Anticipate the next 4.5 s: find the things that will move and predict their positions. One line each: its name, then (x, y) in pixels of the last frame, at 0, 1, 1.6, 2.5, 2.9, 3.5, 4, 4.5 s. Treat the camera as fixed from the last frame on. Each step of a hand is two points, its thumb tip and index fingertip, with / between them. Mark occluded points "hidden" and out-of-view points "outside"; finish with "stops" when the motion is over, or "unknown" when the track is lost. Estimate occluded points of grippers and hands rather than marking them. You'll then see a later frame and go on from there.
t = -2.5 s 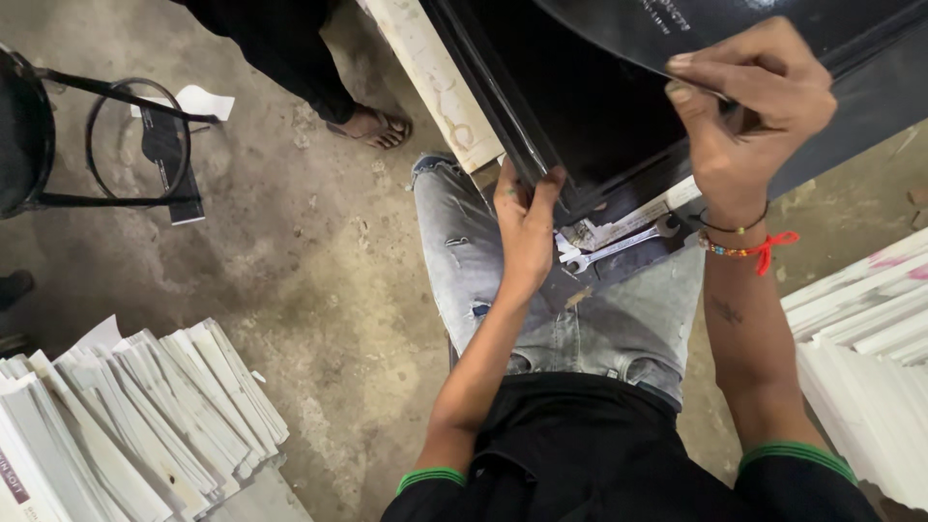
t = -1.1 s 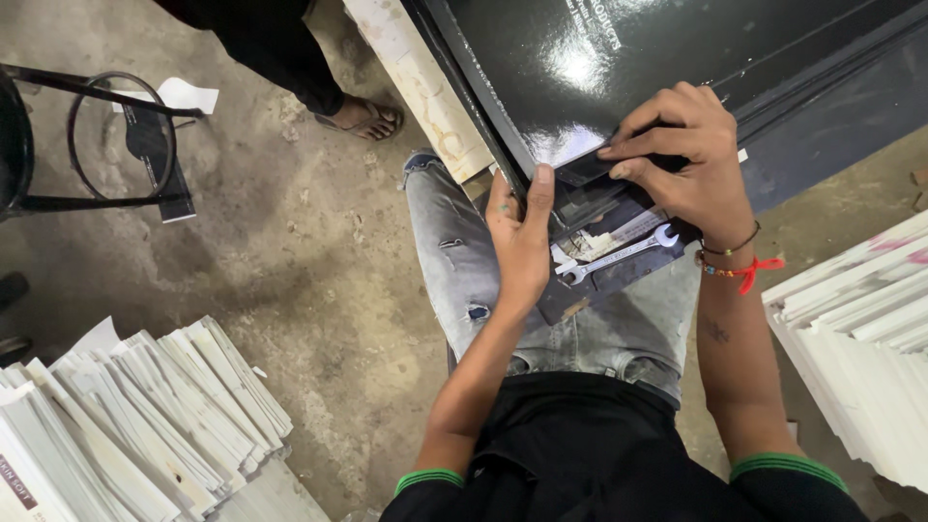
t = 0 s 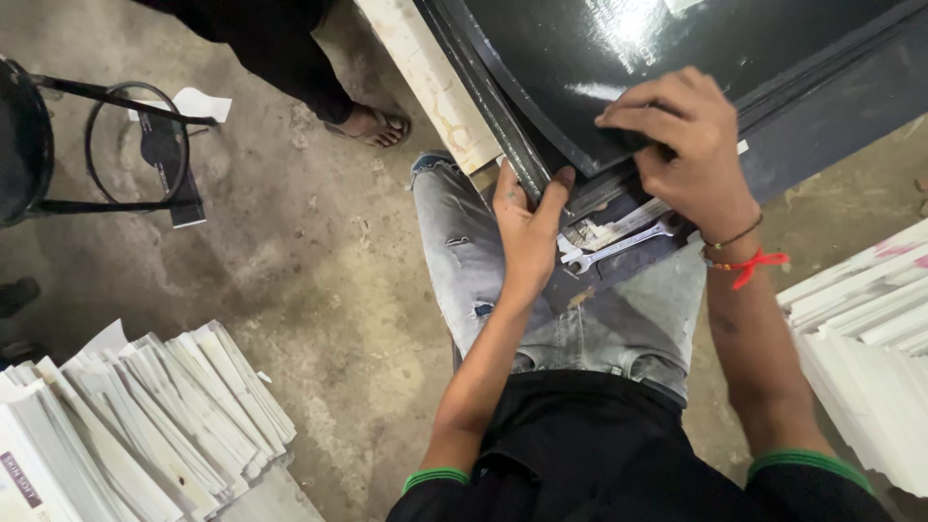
glossy black printed sheet: (645, 51) (625, 50) (625, 50) hidden hidden hidden hidden hidden
glossy black printed sheet: hidden (609, 150) (602, 151) (679, 45) (634, 58) (625, 45) stops
glossy black printed sheet: hidden hidden hidden hidden hidden hidden (601, 156) (671, 63)
left hand: (566, 174)/(555, 159) (573, 167)/(551, 150) (570, 170)/(552, 148) (563, 171)/(557, 149) (562, 174)/(551, 141) (566, 163)/(545, 138) (569, 158)/(549, 144) (546, 154)/(547, 144)
right hand: (647, 136)/(618, 118) (614, 171)/(620, 123) (616, 169)/(623, 136) (689, 111)/(665, 71) (591, 129)/(558, 105) (616, 141)/(606, 130) (604, 185)/(603, 145) (612, 165)/(617, 137)

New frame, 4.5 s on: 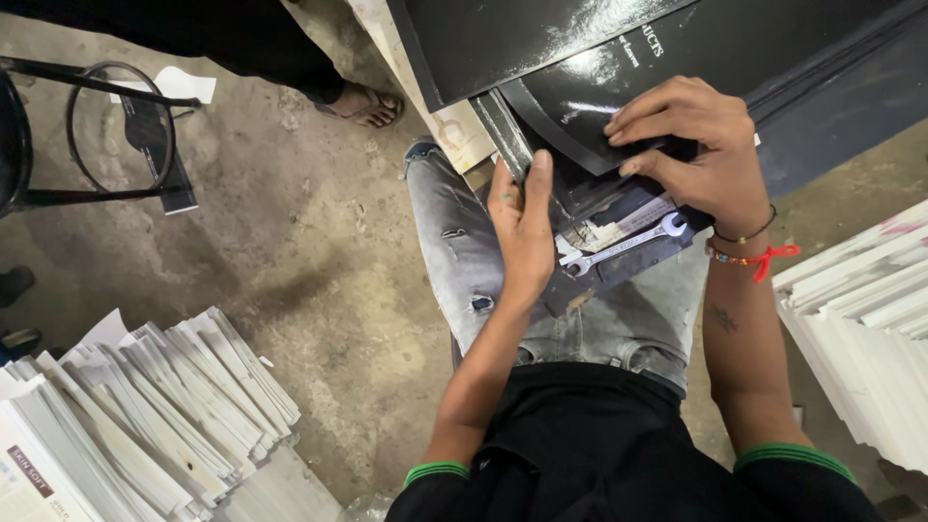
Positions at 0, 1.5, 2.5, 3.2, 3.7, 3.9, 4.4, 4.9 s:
glossy black printed sheet: (682, 58) outside outside hidden hidden hidden hidden hidden
glossy black printed sheet: hidden hidden (825, 18) outside outside outside outside outside
glossy black printed sheet: hidden hidden hidden hidden hidden hidden (622, 148) (757, 43)
left hand: (545, 158)/(546, 146) (559, 171)/(542, 139) (538, 159)/(542, 165) (567, 174)/(548, 150) (560, 176)/(544, 144) (564, 173)/(542, 136) (573, 161)/(553, 149) (535, 159)/(547, 152)
right hand: (617, 170)/(622, 141) (611, 148)/(607, 113) (614, 174)/(613, 144) (702, 68)/(696, 57) (554, 152)/(531, 129) (578, 147)/(564, 130) (604, 187)/(610, 131) (617, 180)/(618, 136)

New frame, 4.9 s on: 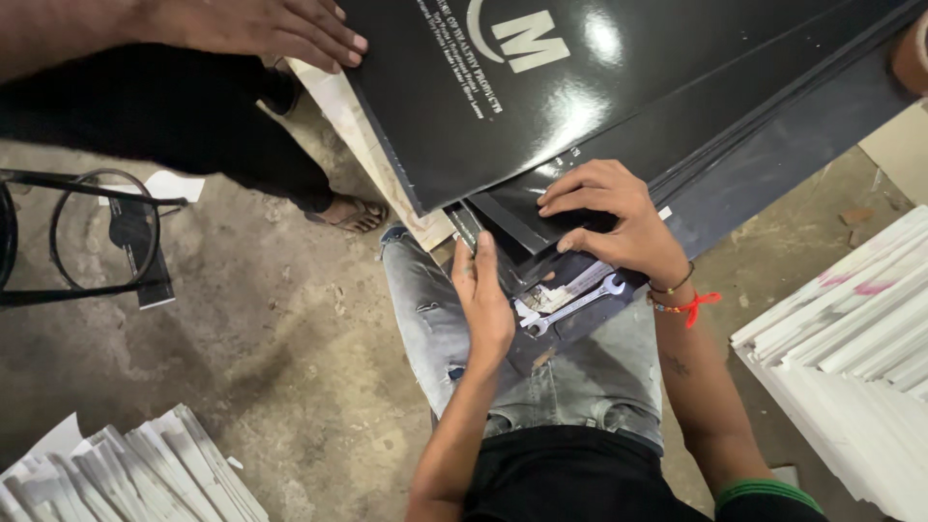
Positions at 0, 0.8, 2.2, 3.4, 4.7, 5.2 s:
glossy black printed sheet: (638, 145) (623, 47) outside hidden hidden hidden
glossy black printed sheet: hidden hidden (536, 213) outside outside outside
glossy black printed sheet: hidden hidden hidden hidden (532, 199) (625, 130)
left hand: (487, 236)/(498, 229) (505, 244)/(497, 222) (509, 229)/(489, 218) (502, 237)/(488, 217) stops
right hand: (553, 251)/(549, 215) (557, 232)/(548, 211) (537, 252)/(529, 206) (579, 173)/(539, 146) (534, 212)/(539, 199) (533, 228)/(535, 214)

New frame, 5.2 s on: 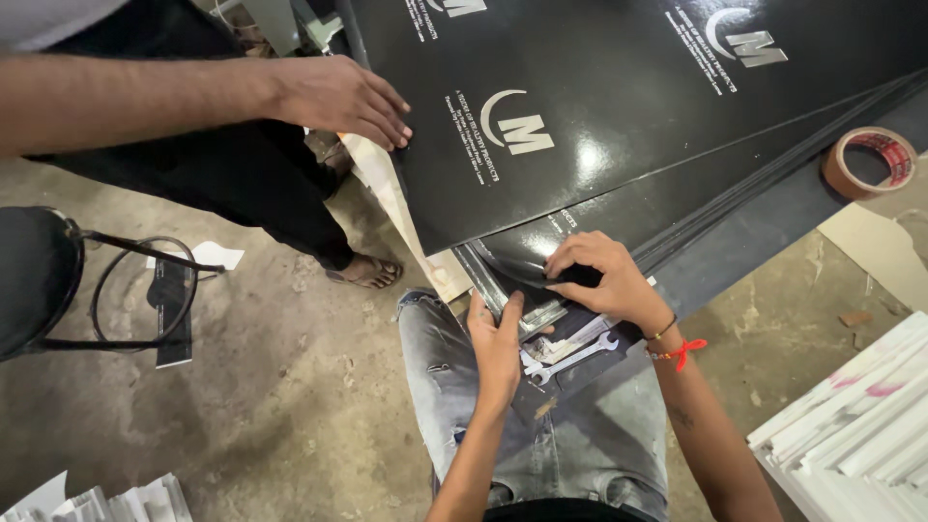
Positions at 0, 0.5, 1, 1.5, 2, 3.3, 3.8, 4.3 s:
glossy black printed sheet: (638, 210) (639, 117) (612, 99) (604, 126) (587, 145) hidden hidden hidden
glossy black printed sheet: hidden hidden hidden hidden (532, 279) (475, 119) (478, 112) (512, 71)
right hand: (554, 288)/(556, 275) (553, 277)/(540, 257) (523, 254)/(500, 231) (548, 280)/(549, 259) (556, 299)/(549, 268) (558, 243)/(533, 240) (500, 270)/(463, 249) (541, 318)/(534, 281)

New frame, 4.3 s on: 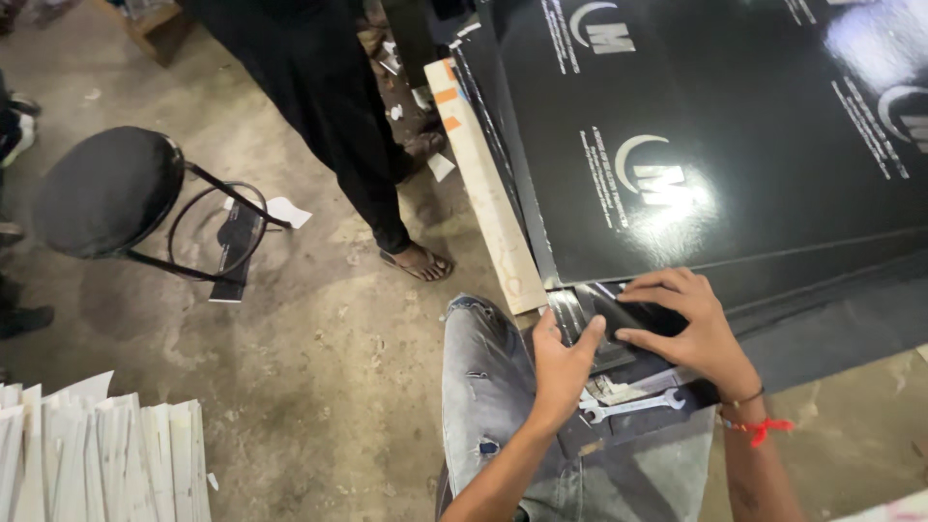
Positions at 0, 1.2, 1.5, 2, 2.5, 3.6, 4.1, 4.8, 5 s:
glossy black printed sheet: (631, 307) (759, 218) (764, 132) (761, 121) (751, 141) (729, 190) hidden hidden hidden
glossy black printed sheet: hidden hidden hidden hidden hidden (632, 282) (732, 180) (728, 196) (709, 194)
right hand: (623, 337)/(625, 299) (638, 320)/(635, 299) (654, 295)/(661, 281) (614, 290)/(599, 266) (649, 302)/(650, 282) (641, 309)/(640, 289) (679, 270)/(666, 247) (598, 300)/(597, 264) (619, 316)/(622, 295)

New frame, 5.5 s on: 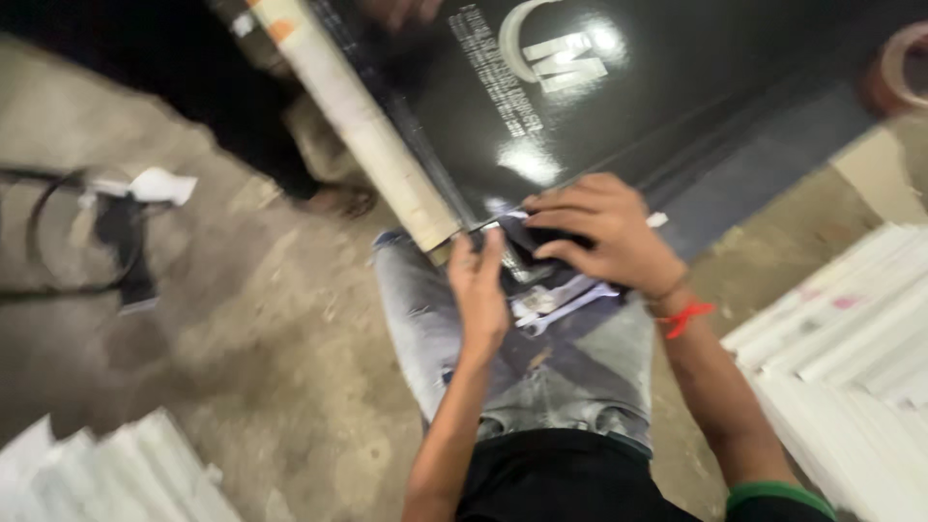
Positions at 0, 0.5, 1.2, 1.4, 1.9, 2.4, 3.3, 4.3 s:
glossy black printed sheet: (544, 229) (590, 156) outside outside (606, 22) (592, 63) hidden hidden
glossy black printed sheet: hidden hidden hidden hidden hidden hidden (608, 95) (581, 86)
left hand: (494, 231)/(498, 222) (486, 227)/(484, 213) (493, 235)/(484, 215) (494, 235)/(482, 216) (514, 229)/(496, 207) (510, 230)/(501, 209) (512, 226)/(505, 213) (509, 234)/(503, 212)
right hand: (539, 253)/(533, 216) (527, 233)/(536, 223) (531, 233)/(546, 226) (536, 230)/(542, 219) (498, 177)/(492, 166) (548, 234)/(550, 210) (543, 225)/(556, 217) (525, 221)/(525, 201)

